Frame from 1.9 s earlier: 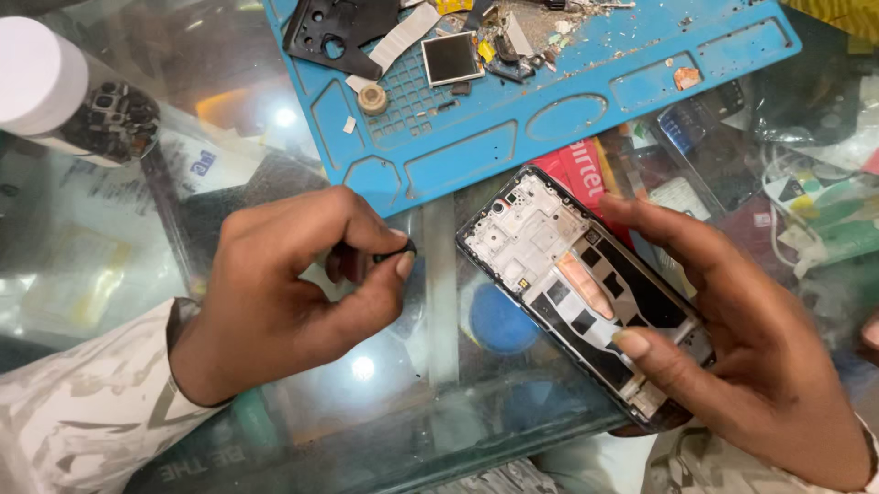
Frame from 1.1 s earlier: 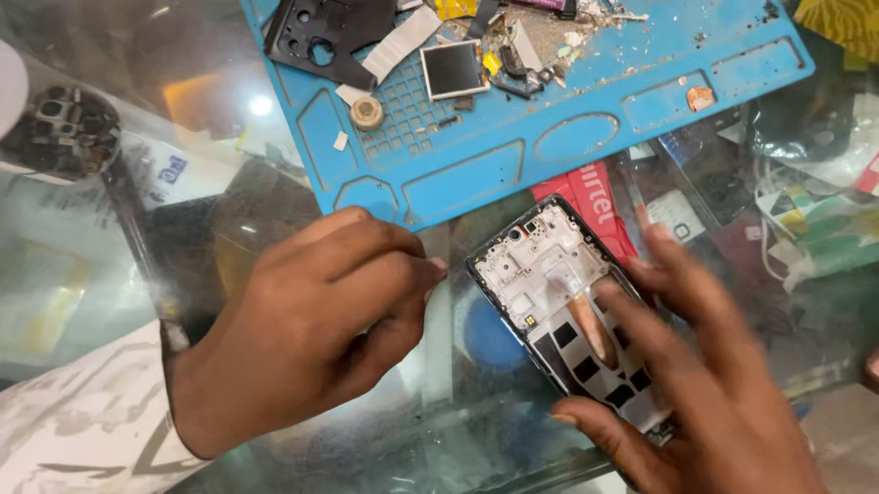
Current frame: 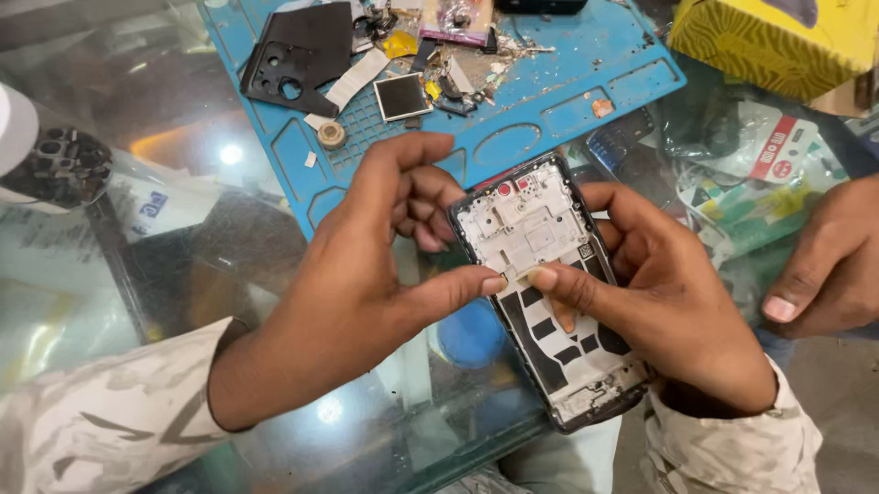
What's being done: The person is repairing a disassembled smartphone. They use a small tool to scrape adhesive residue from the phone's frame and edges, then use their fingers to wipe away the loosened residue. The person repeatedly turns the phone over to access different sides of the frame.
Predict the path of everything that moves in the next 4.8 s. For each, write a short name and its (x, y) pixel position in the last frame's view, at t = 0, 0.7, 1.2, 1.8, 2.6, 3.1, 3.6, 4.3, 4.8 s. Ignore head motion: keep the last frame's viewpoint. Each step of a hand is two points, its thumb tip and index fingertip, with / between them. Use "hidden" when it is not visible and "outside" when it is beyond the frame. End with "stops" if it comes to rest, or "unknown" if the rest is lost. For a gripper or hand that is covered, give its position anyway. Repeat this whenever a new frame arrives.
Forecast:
disassembled smartphone frame: (552, 291) (600, 276) (592, 280) (581, 293) (566, 307) (543, 222) (589, 234) (595, 230) (601, 224)
left hand: (490, 289)/(441, 154) (422, 344)/(386, 310) (409, 270)/(370, 246) (527, 268)/(526, 186) (589, 272)/(601, 211) (560, 181)/(561, 125) (545, 226)/(541, 150) (531, 223)/(548, 144) (527, 221)/(539, 148)
right hand: (541, 270)/(548, 207) (596, 268)/(627, 191) (592, 280)/(617, 197) (582, 290)/(594, 215) (571, 301)/(579, 214) (608, 341)/(572, 240) (645, 269)/(630, 218) (646, 254)/(633, 214) (683, 248)/(661, 187)

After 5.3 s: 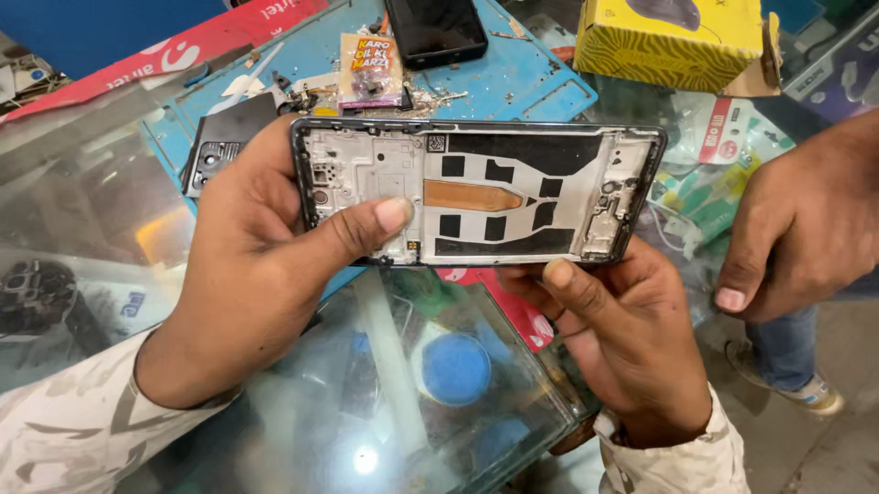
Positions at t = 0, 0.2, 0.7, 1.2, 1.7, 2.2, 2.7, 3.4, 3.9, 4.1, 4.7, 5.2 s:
disassembled smartphone frame: (475, 192) (474, 192) (470, 203) (452, 326) (472, 361) (509, 321) (481, 306) (492, 317) (499, 310) (502, 307) (508, 308) (503, 299)
left hand: (398, 207)/(392, 127) (396, 208)/(392, 134) (436, 259)/(458, 212) (420, 337)/(416, 324) (456, 367)/(428, 351) (493, 370)/(433, 363) (425, 330)/(407, 311) (474, 331)/(424, 333) (478, 327)/(422, 334) (487, 325)/(421, 323) (479, 320)/(411, 327) (476, 311)/(412, 307)
right hand: (560, 268)/(543, 231) (563, 264)/(544, 230) (558, 251)/(543, 239) (558, 251)/(542, 232) (518, 275)/(515, 269) (543, 279)/(546, 267) (483, 325)/(480, 280) (522, 325)/(513, 302) (486, 331)/(493, 321) (514, 319)/(502, 293) (512, 313)/(527, 303) (513, 307)/(536, 243)

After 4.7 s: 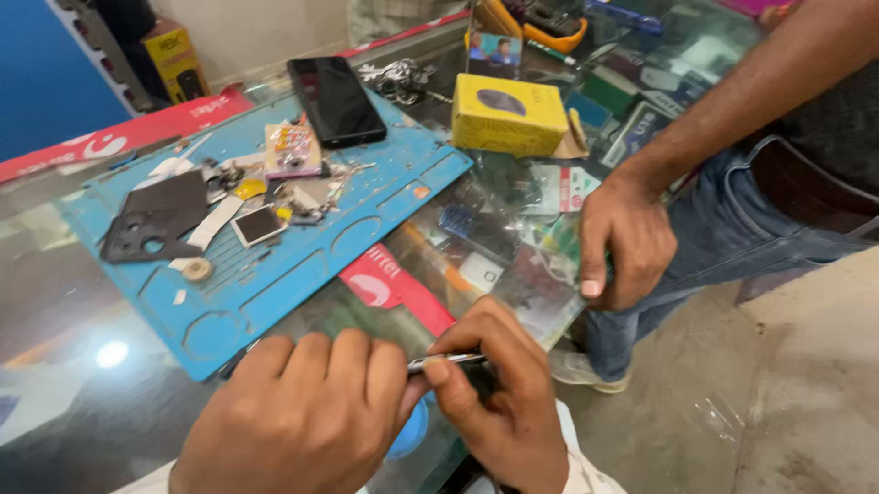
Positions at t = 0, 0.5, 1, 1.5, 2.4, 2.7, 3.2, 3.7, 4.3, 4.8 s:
disassembled smartphone frame: (429, 364) (425, 359) (426, 355) (378, 372) (389, 388) (391, 388) (386, 381) (438, 372) (407, 397) (419, 392)
left hand: (405, 381)/(343, 400) (402, 377)/(342, 385) (413, 374)/(349, 374) (381, 442)/(341, 311) (369, 473)/(312, 340) (364, 478)/(310, 330) (357, 457)/(281, 308) (329, 416)/(297, 329) (352, 416)/(305, 389) (359, 409)/(309, 373)
right hand: (432, 367)/(444, 357) (433, 363)/(445, 306) (461, 354)/(453, 311) (469, 334)/(444, 314) (439, 460)/(421, 306) (459, 416)/(429, 293) (469, 389)/(444, 294) (512, 364)/(542, 292) (446, 405)/(480, 352) (454, 406)/(505, 331)

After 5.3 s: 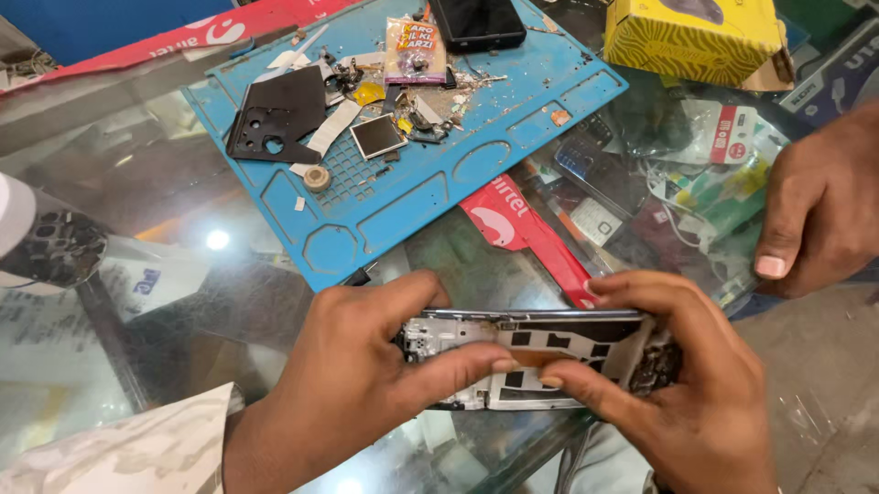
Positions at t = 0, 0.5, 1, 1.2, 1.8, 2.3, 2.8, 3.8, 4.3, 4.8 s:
disassembled smartphone frame: (536, 357) (534, 346) (528, 344) (514, 331) (511, 328) (517, 321) (500, 310) (554, 311) (560, 326) (550, 343)
left hand: (494, 363)/(436, 334) (493, 347)/(421, 330) (491, 353)/(428, 321) (487, 347)/(450, 311) (465, 335)/(457, 322) (479, 342)/(483, 293) (465, 323)/(475, 310) (495, 344)/(470, 277) (446, 414)/(442, 292) (453, 436)/(442, 287)
right hand: (560, 374)/(604, 301) (547, 373)/(622, 317) (544, 382)/(619, 297) (505, 382)/(547, 286) (538, 347)/(576, 335) (521, 343)/(580, 327) (517, 336)/(542, 313) (661, 313)/(666, 261) (666, 320)/(666, 277) (648, 352)/(669, 258)

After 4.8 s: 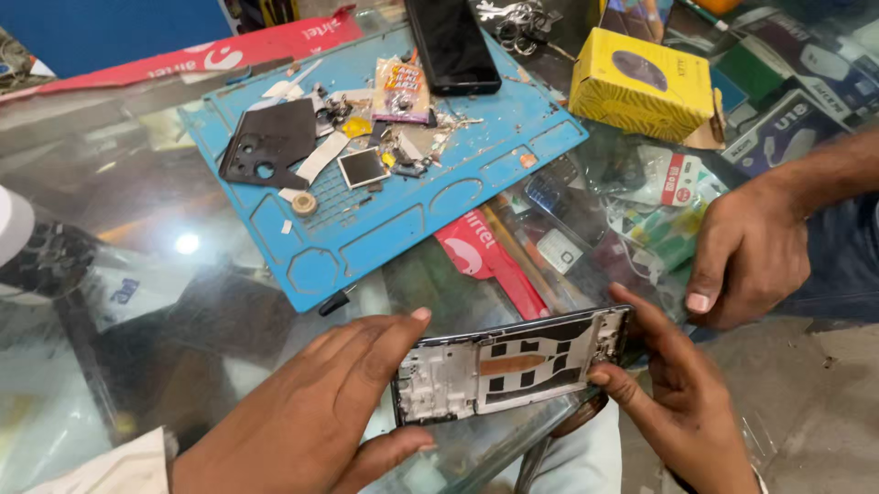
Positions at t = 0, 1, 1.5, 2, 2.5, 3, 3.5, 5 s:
disassembled smartphone frame: (511, 365) (506, 354) (509, 350) (489, 349) (458, 364) (455, 364) (455, 370) (435, 374)
small black scraping tool: (334, 303) (334, 303) (334, 303) (334, 303) (272, 259) (296, 291) (301, 296) (319, 308)
left hand: (422, 446)/(417, 314) (236, 264)/(282, 209) (307, 271)/(307, 242) (339, 322)/(323, 283) (285, 273)/(252, 263) (274, 310)/(271, 306) (276, 302)/(294, 292) (304, 322)/(302, 316)
right hand: (595, 375)/(615, 294) (572, 400)/(608, 284) (572, 399)/(610, 279) (554, 409)/(569, 300) (519, 423)/(523, 302) (527, 410)/(500, 276) (533, 427)/(501, 311) (502, 391)/(453, 346)

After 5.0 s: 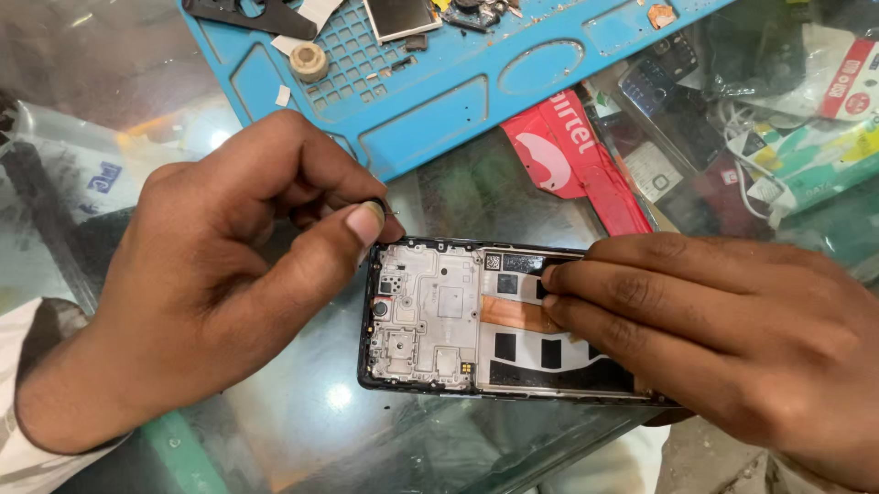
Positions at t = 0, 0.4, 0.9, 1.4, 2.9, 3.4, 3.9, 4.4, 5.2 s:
small black scraping tool: (376, 206) (376, 203) (381, 203) (379, 204) (378, 209) (382, 208) (365, 220) (371, 232) (378, 237)
left hand: (355, 222)/(352, 214) (356, 220)/(354, 213) (360, 217)/(357, 209) (369, 226)/(358, 216) (368, 229)/(360, 221) (369, 229)/(359, 218) (379, 239)/(361, 219) (378, 248)/(354, 236) (389, 252)/(360, 239)
right hand: (632, 362)/(567, 289) (634, 368)/(565, 291) (629, 372)/(564, 293) (635, 376)/(573, 294) (634, 382)/(577, 298) (625, 368)/(593, 301) (637, 386)/(573, 298) (641, 377)/(587, 298) (647, 400)/(577, 325)

